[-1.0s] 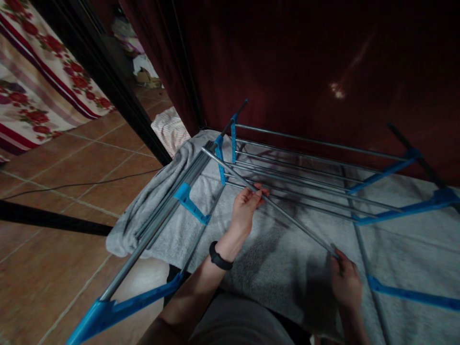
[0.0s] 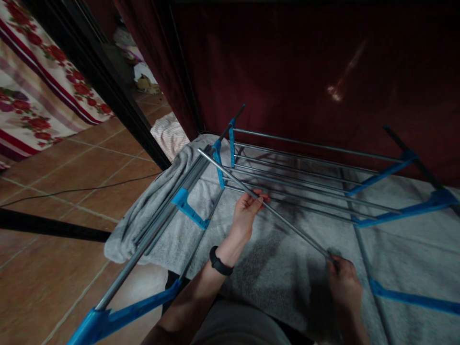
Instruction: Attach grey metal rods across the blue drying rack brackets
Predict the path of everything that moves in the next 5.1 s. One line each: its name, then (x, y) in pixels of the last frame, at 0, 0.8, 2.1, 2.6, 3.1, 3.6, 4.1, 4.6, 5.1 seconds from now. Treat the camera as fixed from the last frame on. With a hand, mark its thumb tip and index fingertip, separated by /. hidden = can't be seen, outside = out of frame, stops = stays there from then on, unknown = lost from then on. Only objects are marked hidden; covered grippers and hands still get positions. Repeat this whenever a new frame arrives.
grey metal rod: (267, 205) (260, 202) (255, 198) (254, 197) (257, 197) (250, 180) (256, 163) (313, 187) (300, 231)
left hand: (266, 196)/(261, 194) (270, 200)/(264, 198) (279, 214)/(274, 207) (281, 213)/(273, 211) (282, 212)/(274, 210) (287, 223)/(282, 213) (282, 222)/(278, 207) (274, 224)/(280, 217) (266, 233)/(270, 233)
right hand: (328, 263)/(330, 258) (322, 260)/(321, 251) (313, 259)/(311, 253) (314, 259)/(312, 253) (312, 258)/(309, 252) (294, 254)/(290, 247) (294, 253)/(291, 243) (305, 248)/(300, 240) (329, 241)/(325, 235)

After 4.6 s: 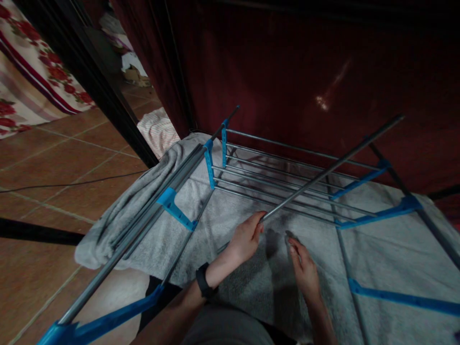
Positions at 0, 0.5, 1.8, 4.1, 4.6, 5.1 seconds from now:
grey metal rod: (300, 191) (287, 233) (272, 228) (269, 227) stops
left hand: (263, 226)/(269, 219) (254, 236)/(259, 235) (214, 209)/(215, 205) (220, 205)/(216, 205) (218, 204)/(215, 206) (218, 204)/(211, 206)
right hand: (292, 250)/(287, 242) (314, 243)/(311, 237) unknown

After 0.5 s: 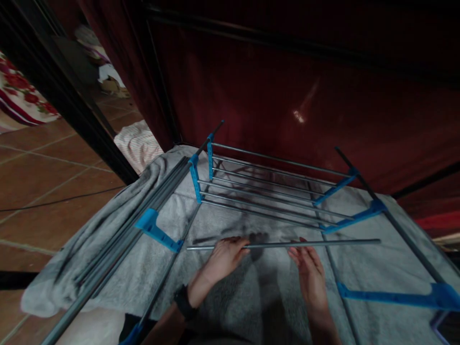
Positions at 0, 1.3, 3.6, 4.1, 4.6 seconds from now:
grey metal rod: (277, 244) (263, 240) (260, 239) stops
left hand: (245, 251)/(250, 249) (202, 225)/(203, 221) (208, 221)/(204, 221) (206, 220)/(203, 222) (206, 220)/(199, 222)

